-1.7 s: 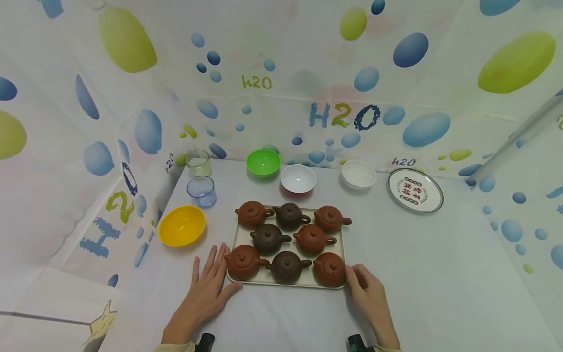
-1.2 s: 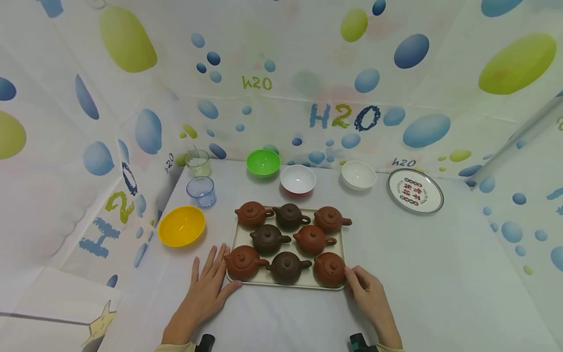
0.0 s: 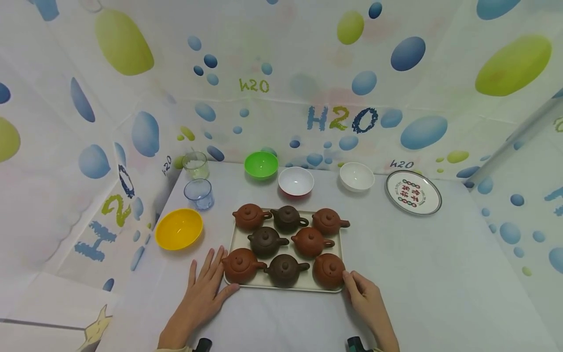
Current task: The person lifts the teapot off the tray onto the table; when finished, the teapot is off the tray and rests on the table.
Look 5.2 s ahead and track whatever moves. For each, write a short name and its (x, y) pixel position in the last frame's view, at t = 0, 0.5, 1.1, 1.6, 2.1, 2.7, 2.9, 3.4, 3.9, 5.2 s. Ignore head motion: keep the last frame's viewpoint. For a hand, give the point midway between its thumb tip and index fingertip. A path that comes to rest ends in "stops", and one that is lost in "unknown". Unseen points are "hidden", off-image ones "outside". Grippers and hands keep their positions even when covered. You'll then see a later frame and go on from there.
reddish-brown clay teapot: (328, 270) (328, 270) (328, 269) (357, 286) (377, 239) (361, 208) stops
right hand: (339, 282) (339, 281) (337, 283) (367, 302) (380, 252) (360, 217) (360, 217) (369, 214) (337, 238) (316, 259)

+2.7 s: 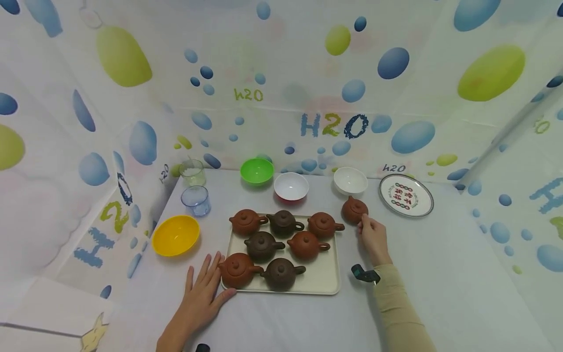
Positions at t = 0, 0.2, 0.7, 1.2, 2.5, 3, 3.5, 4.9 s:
reddish-brown clay teapot: (304, 245) (304, 245) (304, 245) (304, 245) (305, 247) (306, 246) (306, 246) (332, 257)
right hand: (354, 220) (354, 220) (363, 217) (332, 241) (311, 262) (311, 262) (311, 262) (340, 277)

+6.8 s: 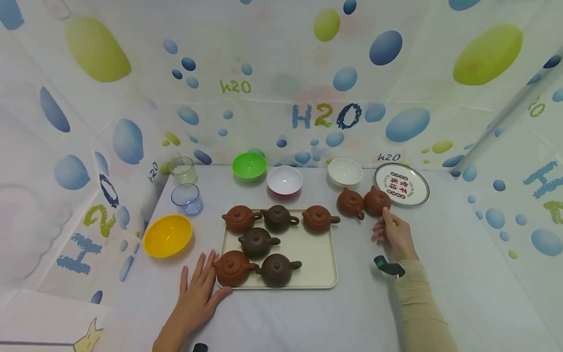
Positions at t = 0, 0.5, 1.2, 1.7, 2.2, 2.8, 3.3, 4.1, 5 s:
reddish-brown clay teapot: (316, 219) (316, 219) (316, 219) (314, 220) (313, 219) (314, 220) (313, 220) (314, 220) (355, 251)
right hand: (374, 214) (377, 213) (348, 222) (322, 223) (321, 223) (322, 222) (321, 222) (321, 222) (364, 256)

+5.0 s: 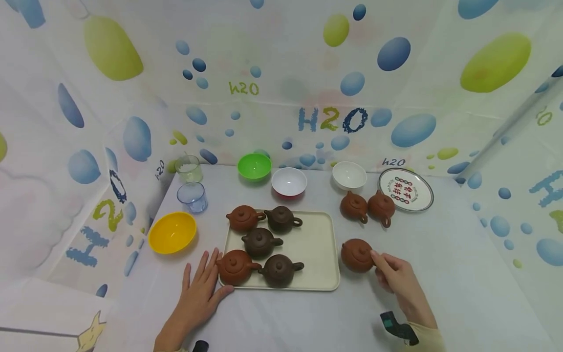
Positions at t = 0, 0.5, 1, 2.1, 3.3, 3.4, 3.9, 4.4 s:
reddish-brown clay teapot: (357, 254) (426, 249) (414, 216) (410, 220) stops
right hand: (367, 259) (431, 256) (418, 221) (414, 226) (423, 227) (425, 224) (437, 238) (402, 257)

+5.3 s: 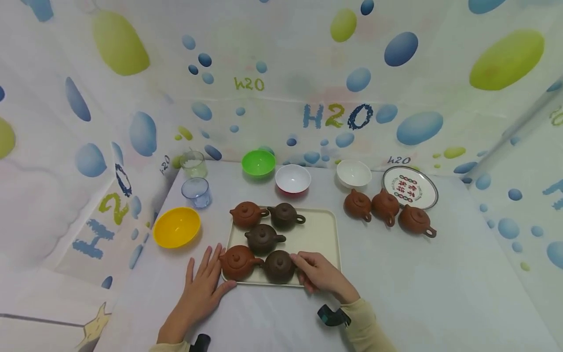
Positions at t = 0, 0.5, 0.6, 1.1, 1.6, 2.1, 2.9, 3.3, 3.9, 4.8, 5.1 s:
dark brown clay teapot: (279, 266) (280, 266) (279, 266) (279, 265) (279, 265) (279, 266) (304, 261) (353, 236) (352, 226) stops
right hand: (288, 266) (289, 267) (289, 267) (289, 267) (290, 267) (290, 268) (318, 268) (362, 245) (357, 234) stops

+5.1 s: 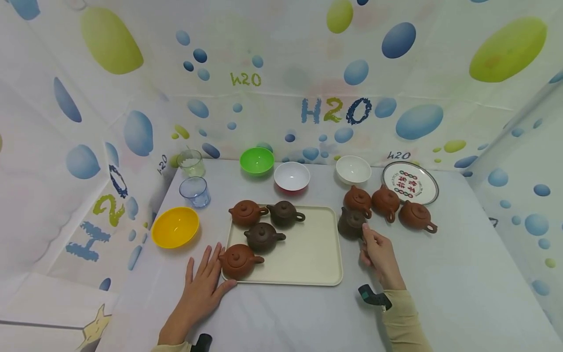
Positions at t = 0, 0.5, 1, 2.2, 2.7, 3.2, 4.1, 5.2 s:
right hand: (356, 232) (357, 230) (358, 229) (297, 220) (288, 220) stops

